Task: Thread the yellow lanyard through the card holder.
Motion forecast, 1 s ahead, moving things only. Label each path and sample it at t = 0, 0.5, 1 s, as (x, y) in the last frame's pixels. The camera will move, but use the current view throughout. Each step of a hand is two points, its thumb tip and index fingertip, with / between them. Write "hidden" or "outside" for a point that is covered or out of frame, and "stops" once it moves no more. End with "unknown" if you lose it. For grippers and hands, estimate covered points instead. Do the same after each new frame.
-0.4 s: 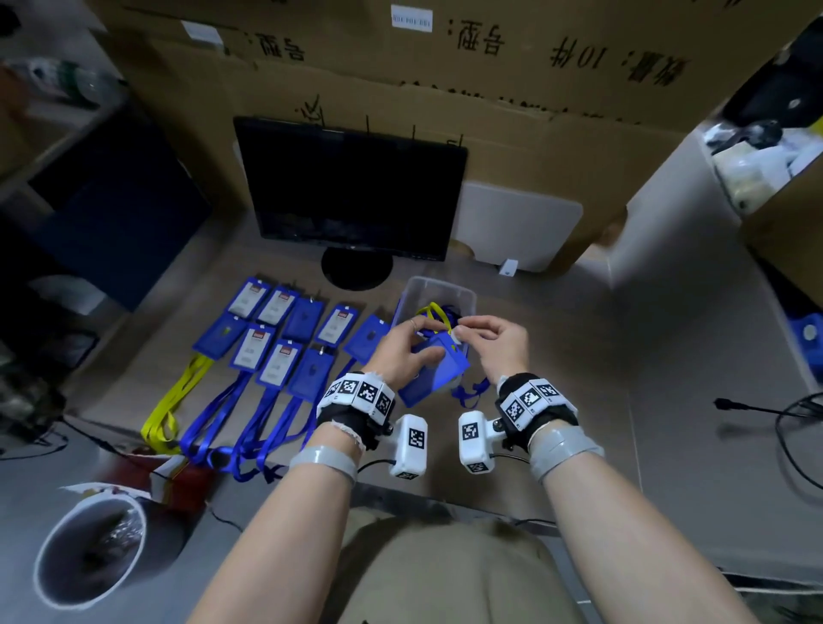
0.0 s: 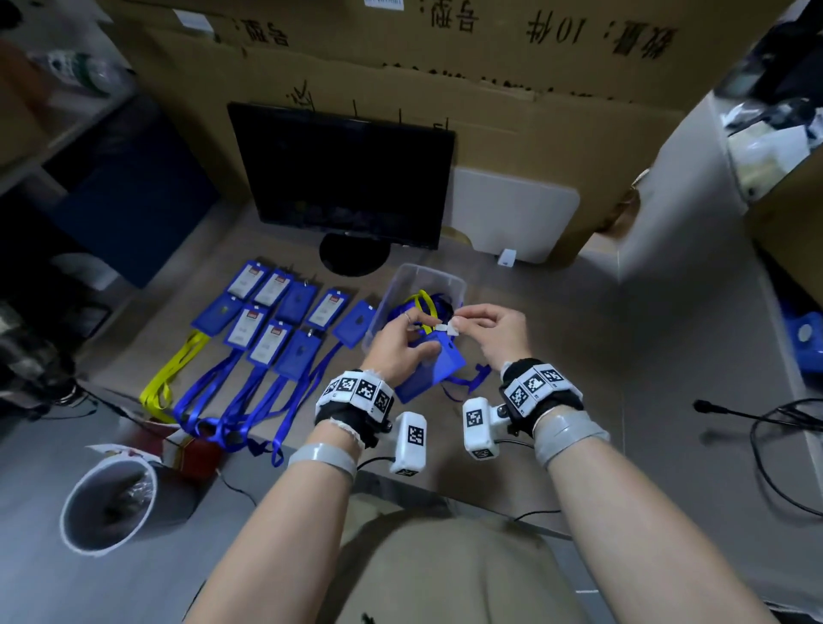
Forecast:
blue card holder: (442, 356) (416, 363) (345, 355)
left hand: (441, 345)/(440, 328) (404, 346)/(421, 320) (351, 335)/(349, 342)
right hand: (455, 323)/(458, 317) (437, 344)/(433, 330) (358, 365)/(359, 373)

